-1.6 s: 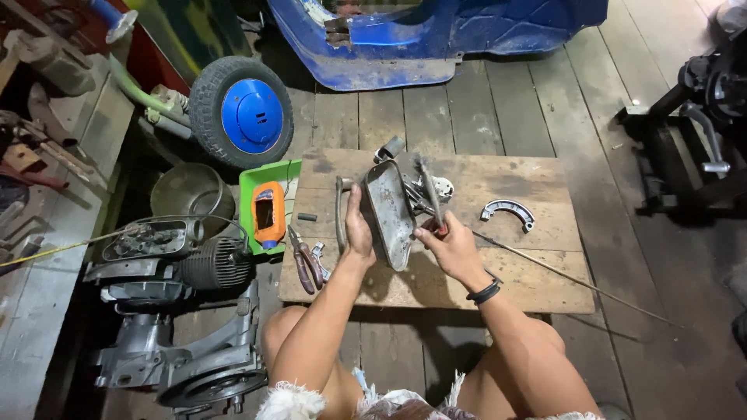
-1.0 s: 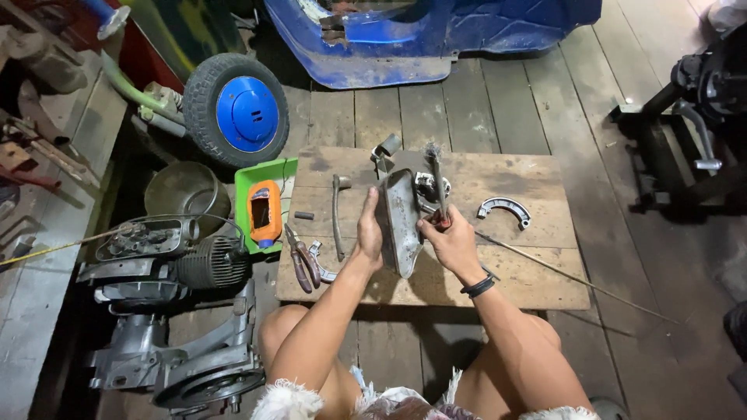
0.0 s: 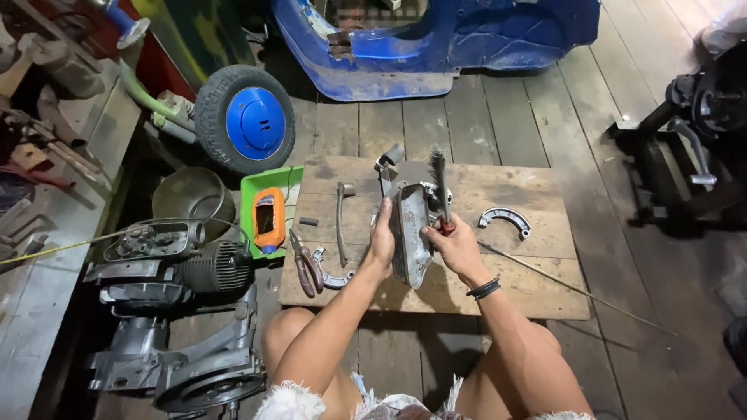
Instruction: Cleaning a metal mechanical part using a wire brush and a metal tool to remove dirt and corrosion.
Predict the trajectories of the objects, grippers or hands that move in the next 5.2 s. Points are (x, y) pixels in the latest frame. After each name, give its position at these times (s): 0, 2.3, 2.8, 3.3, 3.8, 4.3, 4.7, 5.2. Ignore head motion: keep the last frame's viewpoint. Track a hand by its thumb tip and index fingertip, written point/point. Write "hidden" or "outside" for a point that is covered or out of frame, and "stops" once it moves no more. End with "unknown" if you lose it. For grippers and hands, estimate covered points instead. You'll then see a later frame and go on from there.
gray metal cover: (412, 233) (432, 229) (433, 210) (395, 221) (389, 221) (390, 224) (399, 230) (406, 235)
red-handled wire brush: (441, 194) (457, 193) (486, 180) (443, 197) (470, 197) (480, 195) (485, 195) (465, 199)
left hand: (393, 197)/(394, 192) (585, 368)/(614, 329) (386, 206)/(400, 207) (368, 208)/(383, 207) (366, 207)/(384, 209) (373, 208)/(386, 211) (384, 214)/(392, 216) (393, 216)/(395, 218)
right hand: (424, 231)/(435, 230) (456, 233)/(466, 230) (455, 212)/(463, 215) (423, 231)/(432, 231) (448, 208)/(442, 222) (459, 207)/(451, 220) (462, 206)/(452, 221) (446, 218)/(448, 229)

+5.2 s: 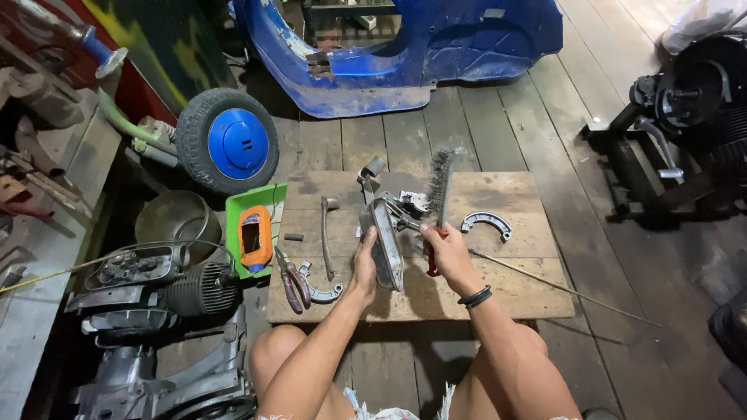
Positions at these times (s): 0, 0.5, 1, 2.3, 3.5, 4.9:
red-handled wire brush: (441, 205) (437, 208) (445, 206) (415, 213) (423, 206) (413, 212)
left hand: (372, 226)/(376, 228) (378, 231)/(376, 228) (382, 230)/(378, 230) (373, 229)/(373, 227) (369, 234)/(364, 234) (386, 232)/(376, 228)
right hand: (423, 225)/(426, 236) (421, 230)/(428, 240) (421, 227)/(428, 240) (412, 237)/(421, 248) (416, 231)/(424, 243) (412, 240)/(428, 247)

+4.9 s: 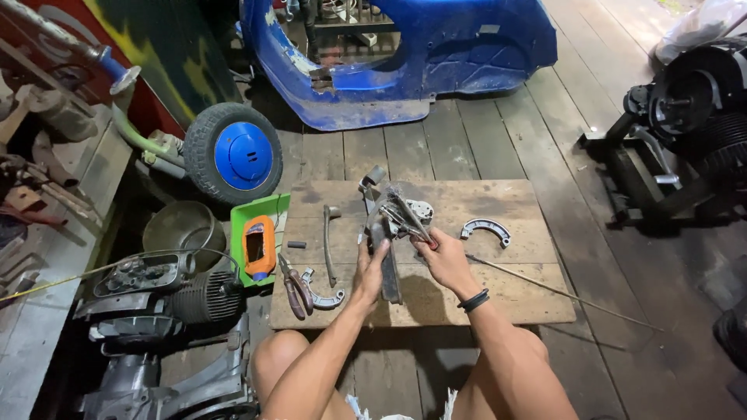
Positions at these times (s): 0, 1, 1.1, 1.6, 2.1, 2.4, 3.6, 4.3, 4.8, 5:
gray metal cover: (385, 259) (399, 274) (399, 275) (399, 266) (398, 258) (392, 257) (382, 246) (376, 235) stops
red-handled wire brush: (412, 218) (412, 217) (411, 218) (417, 217) (423, 212) (422, 220) (437, 214) (428, 216) (423, 218) (418, 222)
left hand: (386, 238)/(376, 235) (411, 256)/(394, 246) (412, 255)/(393, 245) (413, 256)/(391, 244) (414, 256)/(386, 239) (400, 248)/(382, 241) (408, 252)/(365, 222) (386, 264)/(400, 225) (365, 228)/(345, 224) (371, 229)/(342, 225)
right hand: (412, 246)/(428, 252) (414, 246)/(426, 252) (412, 246)/(426, 253) (413, 241)/(419, 249) (414, 239)/(417, 243) (410, 239)/(413, 249) (419, 233)/(424, 238) (409, 241)/(415, 238) (405, 241)/(412, 239) (404, 242)/(409, 238)

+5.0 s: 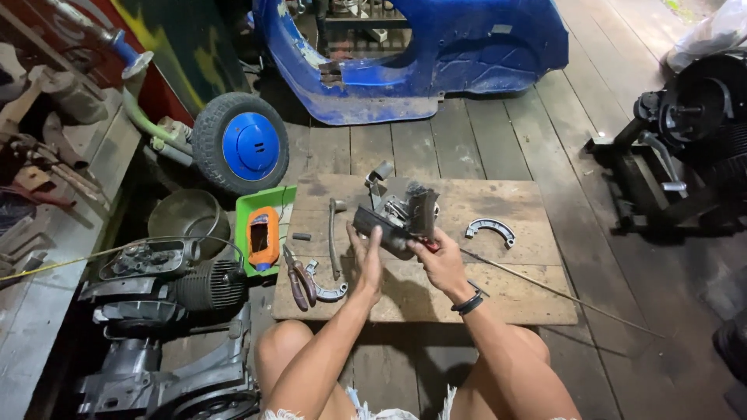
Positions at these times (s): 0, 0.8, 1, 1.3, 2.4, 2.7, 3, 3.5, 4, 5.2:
gray metal cover: (383, 232) (404, 258) (402, 256) (402, 254) (395, 252) (392, 252) (378, 252) (372, 258) (361, 234) (377, 250)
red-handled wire brush: (426, 222) (415, 221) (417, 219) (425, 208) (430, 212) (433, 211) (441, 206) (437, 209) (443, 204) (402, 226)
left hand: (378, 227)/(349, 221) (413, 272)/(393, 252) (417, 269)/(393, 251) (416, 267)/(391, 250) (414, 262)/(386, 247) (408, 264)/(383, 246) (397, 247)/(371, 240) (365, 222)/(366, 232) (354, 212)/(356, 215) (360, 217)/(364, 229)
right hand: (411, 241)/(416, 238) (408, 253)/(416, 253) (413, 247)/(424, 246) (420, 242)/(428, 238) (421, 240)/(434, 247) (423, 239)/(438, 246) (445, 229)/(446, 227) (450, 223)/(450, 220) (453, 212)/(453, 202) (409, 231)/(406, 220)

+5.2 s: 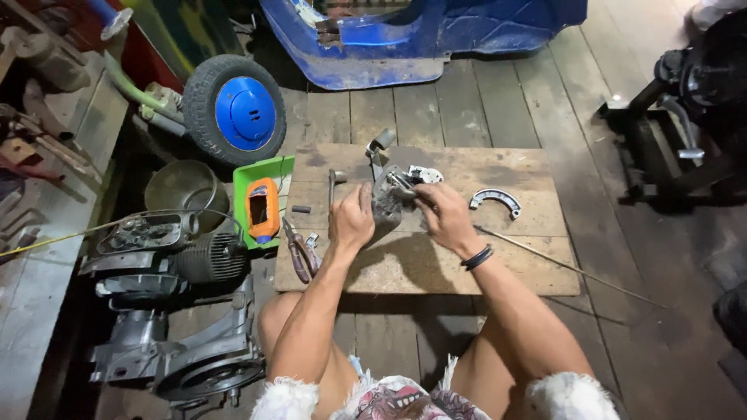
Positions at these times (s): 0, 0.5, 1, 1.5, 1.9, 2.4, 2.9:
gray metal cover: (383, 219) (383, 220) (395, 224) (399, 228) stops
red-handled wire brush: (409, 195) (421, 201) (413, 199) (417, 205) (424, 207) (413, 207) (433, 208)
left hand: (366, 185)/(370, 198) (369, 187)/(371, 196) (384, 198)/(387, 207) (389, 200)/(393, 216) (384, 200)/(386, 206) (392, 210)/(390, 220) (390, 197)/(391, 215)
right hand: (416, 200)/(413, 188) (431, 205)/(425, 194) (424, 206)/(414, 194) (429, 211)/(421, 197) (436, 210)/(428, 197) (426, 209)/(417, 199) (445, 211)/(434, 197)

